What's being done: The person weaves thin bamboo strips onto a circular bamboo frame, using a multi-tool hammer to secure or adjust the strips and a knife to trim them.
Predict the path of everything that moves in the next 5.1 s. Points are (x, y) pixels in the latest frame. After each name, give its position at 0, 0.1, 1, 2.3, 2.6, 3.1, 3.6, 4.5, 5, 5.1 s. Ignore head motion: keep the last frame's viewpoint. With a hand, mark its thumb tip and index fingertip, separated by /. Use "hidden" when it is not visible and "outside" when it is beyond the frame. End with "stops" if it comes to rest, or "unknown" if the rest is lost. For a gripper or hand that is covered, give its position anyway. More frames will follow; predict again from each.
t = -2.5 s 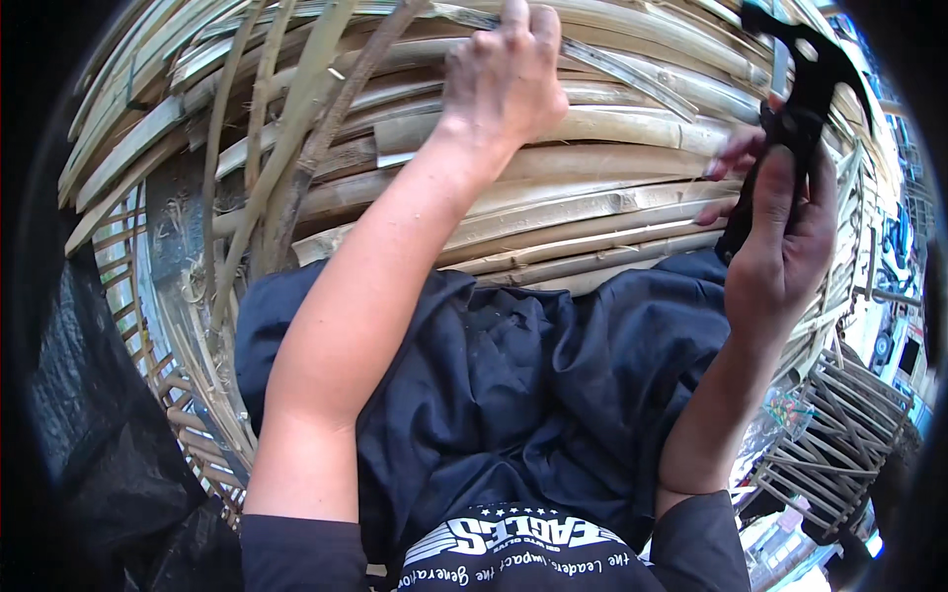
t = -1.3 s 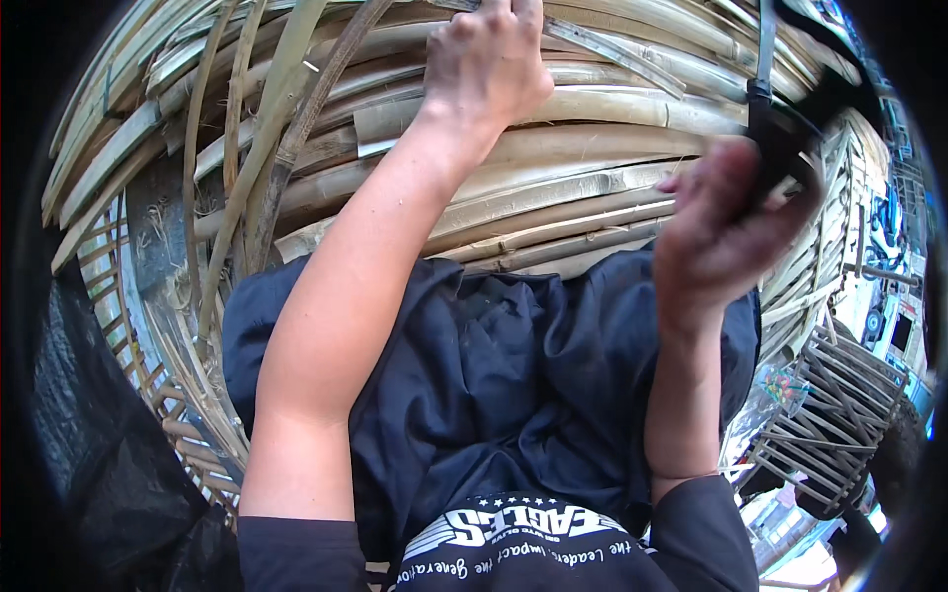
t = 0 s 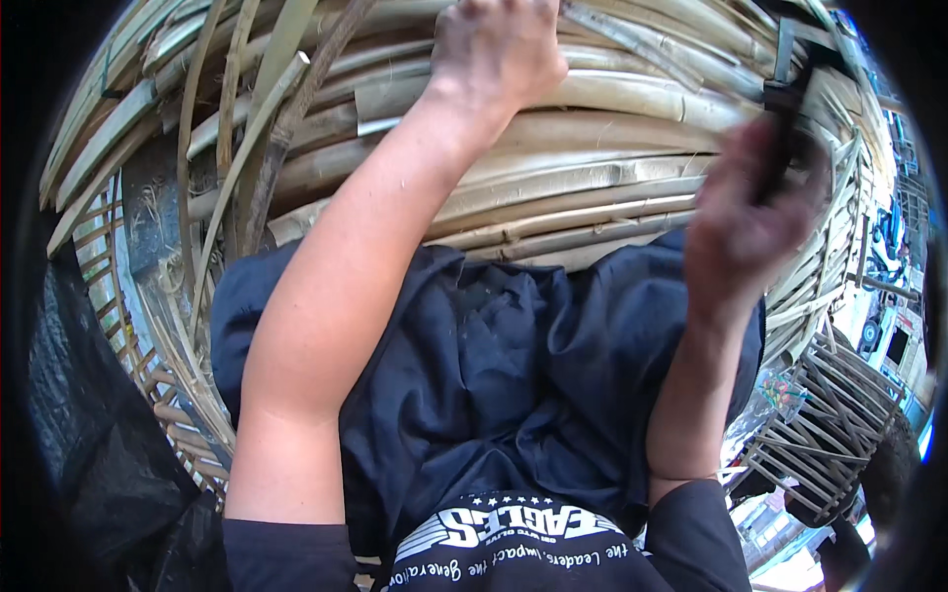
black multi-tool hammer: (789, 104) (842, 255) (846, 293) (796, 117) (691, 78) (707, 80) (717, 85) (707, 75) (688, 87) (635, 85)
left hand: (523, 19)/outside (521, 25)/outside (524, 23)/outside (516, 26)/outside (510, 28)/(498, 1) (514, 28)/outside (521, 29)/outside (221, 93)/(218, 98) (285, 54)/(273, 63) (283, 51)/(272, 58)
right hand: (740, 112)/(737, 116) (749, 154)/(751, 145) (737, 146)/(737, 141) (750, 134)/(740, 134) (673, 100)/(689, 94) (684, 96)/(675, 104) (699, 93)/(690, 105) (689, 87)/(673, 101) (666, 104)/(680, 113) (623, 111)/(645, 118)

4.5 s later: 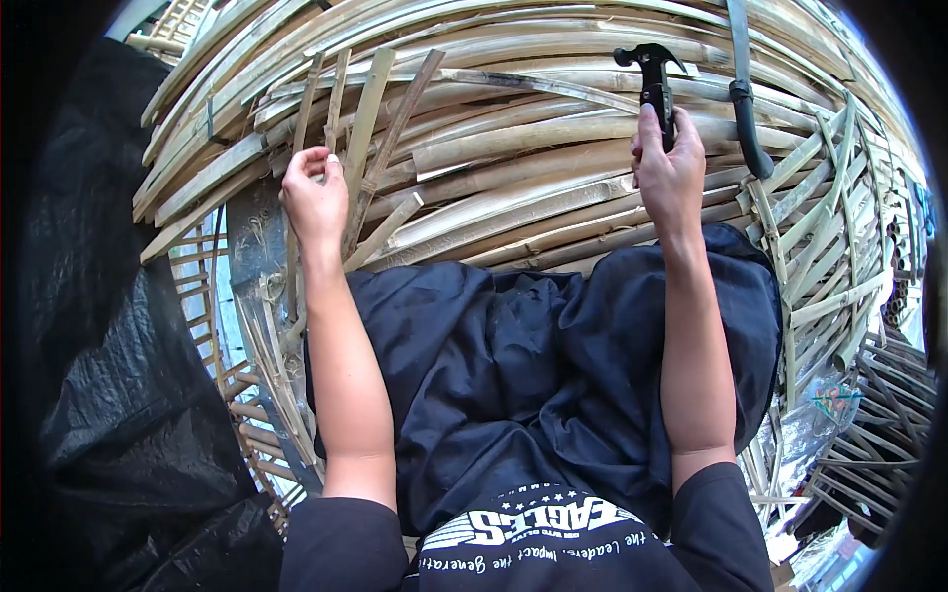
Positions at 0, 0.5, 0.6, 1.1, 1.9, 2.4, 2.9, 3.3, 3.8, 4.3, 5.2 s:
black multi-tool hammer: (656, 92) (643, 106) (613, 118) (616, 119) (620, 120) (604, 81) (601, 79) (593, 91) (585, 81) (587, 65) (607, 91)
left hand: (327, 147)/(324, 151) (369, 124)/(361, 129) (367, 121)/(359, 126) (370, 131)/(365, 131) (390, 135)/(391, 130) (418, 133)/(404, 119) (416, 131)/(399, 118) (413, 134)/(396, 120) (402, 127)/(383, 117) (406, 117)/(389, 109) (415, 117)/(393, 112)
right hand: (642, 106)/(640, 121) (627, 124)/(646, 129) (606, 140)/(629, 142) (606, 139)/(629, 141) (603, 135)/(628, 145) (592, 108)/(614, 88) (595, 104)/(611, 86) (588, 110)/(602, 87) (579, 94)/(595, 76) (573, 86)/(598, 70) (591, 102)/(616, 106)

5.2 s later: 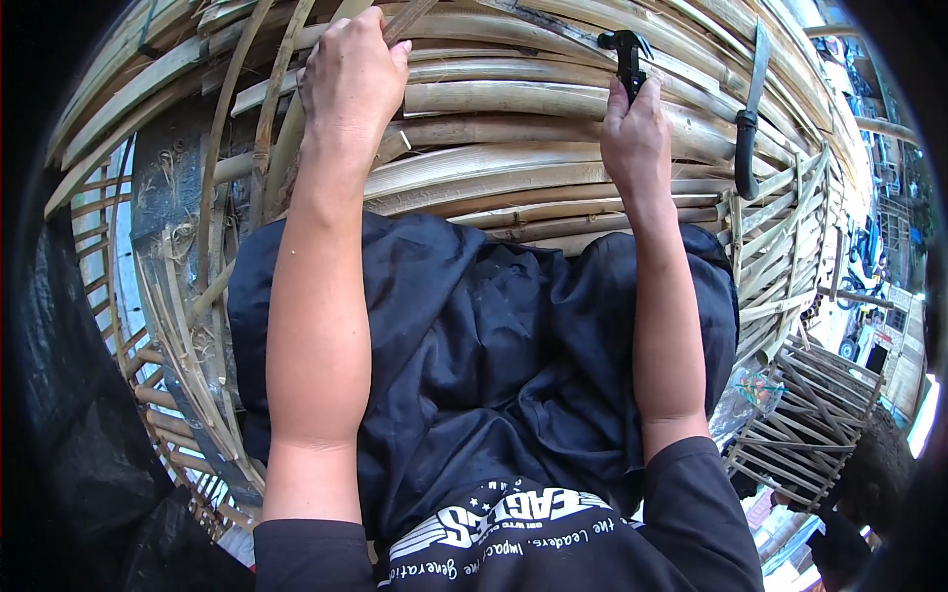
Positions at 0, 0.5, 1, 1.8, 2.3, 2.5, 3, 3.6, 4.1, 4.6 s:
black multi-tool hammer: (631, 74) (628, 77) (640, 89) (635, 90) (621, 82) (614, 81) (612, 86) (613, 87) (615, 93) (625, 96)
frame of joined bamboo strips: (355, 71) (347, 69) (359, 73) (366, 70) (342, 82) stops
left hand: (402, 41)/(375, 30) (398, 40)/(377, 32) (410, 42)/(393, 35) (418, 39)/(401, 30) (329, 94)/(318, 81) (334, 189)/(325, 149) (330, 185)/(321, 161) (278, 109)/(274, 87) (212, 20)/(212, 33) (216, 11)/(218, 24)
right hand: (614, 80)/(631, 91) (607, 85)/(626, 98) (619, 92)/(635, 106) (615, 93)/(632, 110) (606, 89)/(623, 96) (601, 89)/(616, 96) (597, 91)/(612, 96) (599, 93)/(613, 100) (602, 99)/(616, 106) (608, 100)/(621, 102)

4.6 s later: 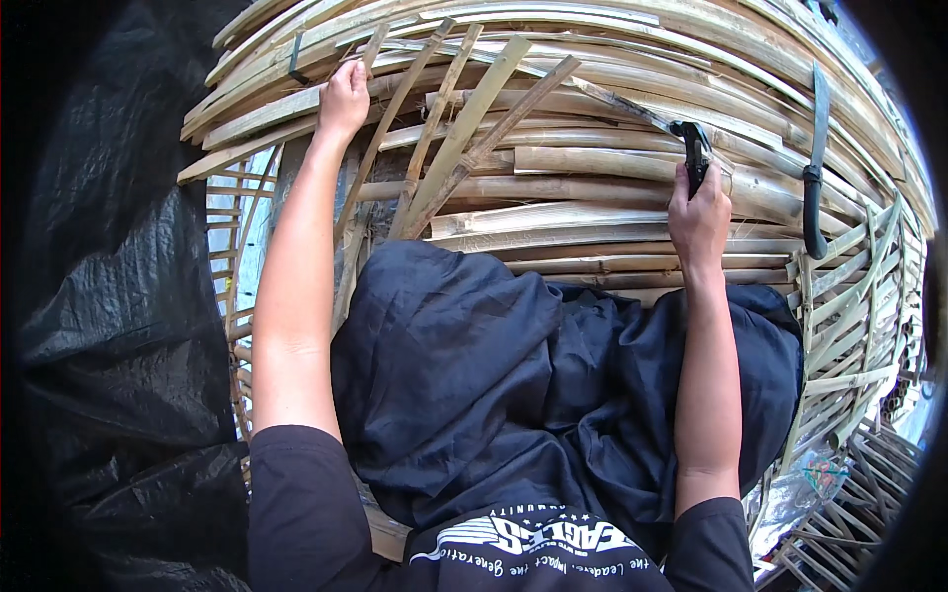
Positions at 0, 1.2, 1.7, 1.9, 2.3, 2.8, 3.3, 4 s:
black multi-tool hammer: (696, 160) (699, 162) (700, 163) (700, 163) (735, 159) (431, 21) (414, 30) (666, 105)
frame of joined bamboo strips: (467, 141) (468, 142) (471, 142) (473, 145) (479, 144) (467, 166) (467, 165) (467, 153)
left hand: (362, 63)/(363, 73) (379, 63)/(369, 57) (391, 68)/(377, 61) (389, 69)/(377, 63) (395, 65)/(382, 62) (402, 67)/(391, 61) (402, 70)/(392, 64) (406, 85)/(389, 67)
right hand: (681, 164)/(695, 166) (683, 166)/(697, 171) (685, 166)/(699, 173) (685, 165)/(699, 172) (718, 155)/(730, 160) (432, 36)/(442, 19) (419, 31)/(437, 30) (663, 123)/(657, 98)

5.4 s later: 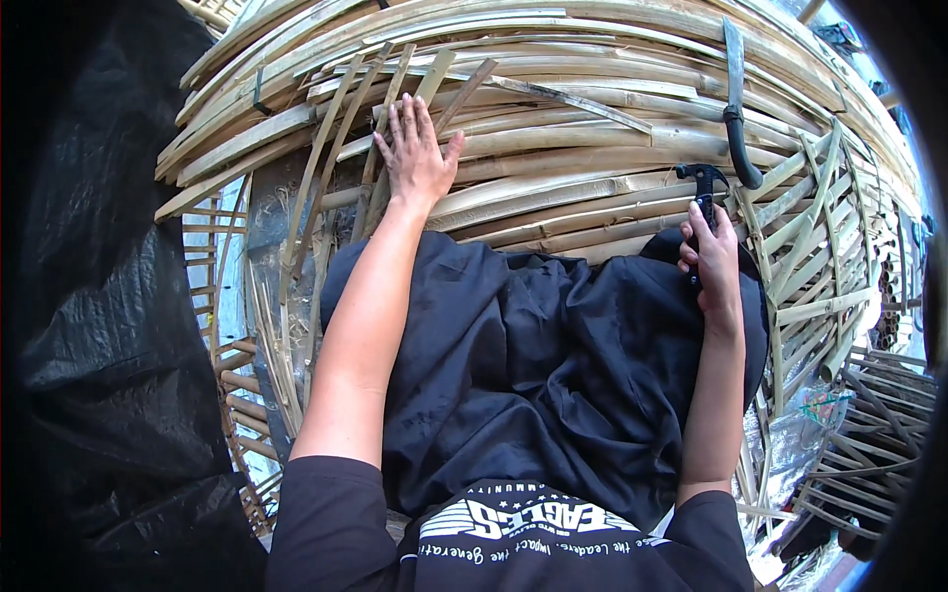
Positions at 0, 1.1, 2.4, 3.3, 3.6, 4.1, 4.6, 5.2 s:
black multi-tool hammer: (705, 207) (692, 162) (646, 114) (645, 104) (628, 78) hidden hidden hidden
frame of joined bamboo strips: hidden (415, 126) (412, 116) (376, 133) (367, 118) (303, 113) (294, 90) (310, 86)
right hand: (691, 202)/(693, 210) (659, 165)/(679, 171) (637, 132)/(644, 106) (648, 124)/(633, 89) (640, 91)/(620, 62) unknown

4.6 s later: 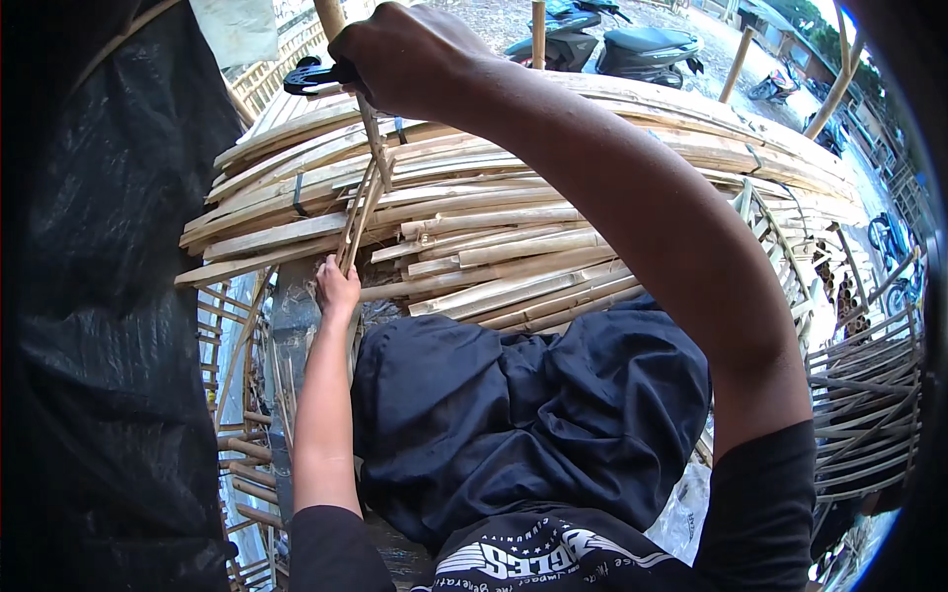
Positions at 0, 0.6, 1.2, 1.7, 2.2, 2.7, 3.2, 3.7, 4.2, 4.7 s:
black multi-tool hammer: (326, 74) (283, 77) (474, 91) (631, 147) (637, 248) (612, 225) (613, 229) (616, 229) (619, 228) (618, 241)
frame of joined bamboo strips: (364, 200) (374, 200) (310, 197) (366, 248) (409, 283) (435, 257) (448, 258) stops
left hand: (352, 268)/(336, 257) (369, 269)/(358, 270) (285, 266)/(278, 274) (253, 300)/(246, 298) (309, 283)/(308, 270) (326, 235)/(328, 216) (356, 208)/(368, 202) (521, 259)/(519, 235) (523, 250)/(529, 231) (521, 248)/(529, 229)
right hand: (368, 82)/(359, 72) (322, 66)/(334, 69) outside/(341, 7) (581, 165)/(593, 163) (613, 236)/(610, 244) (593, 204)/(593, 212) (596, 209)/(597, 216) (600, 206)/(602, 212) stops

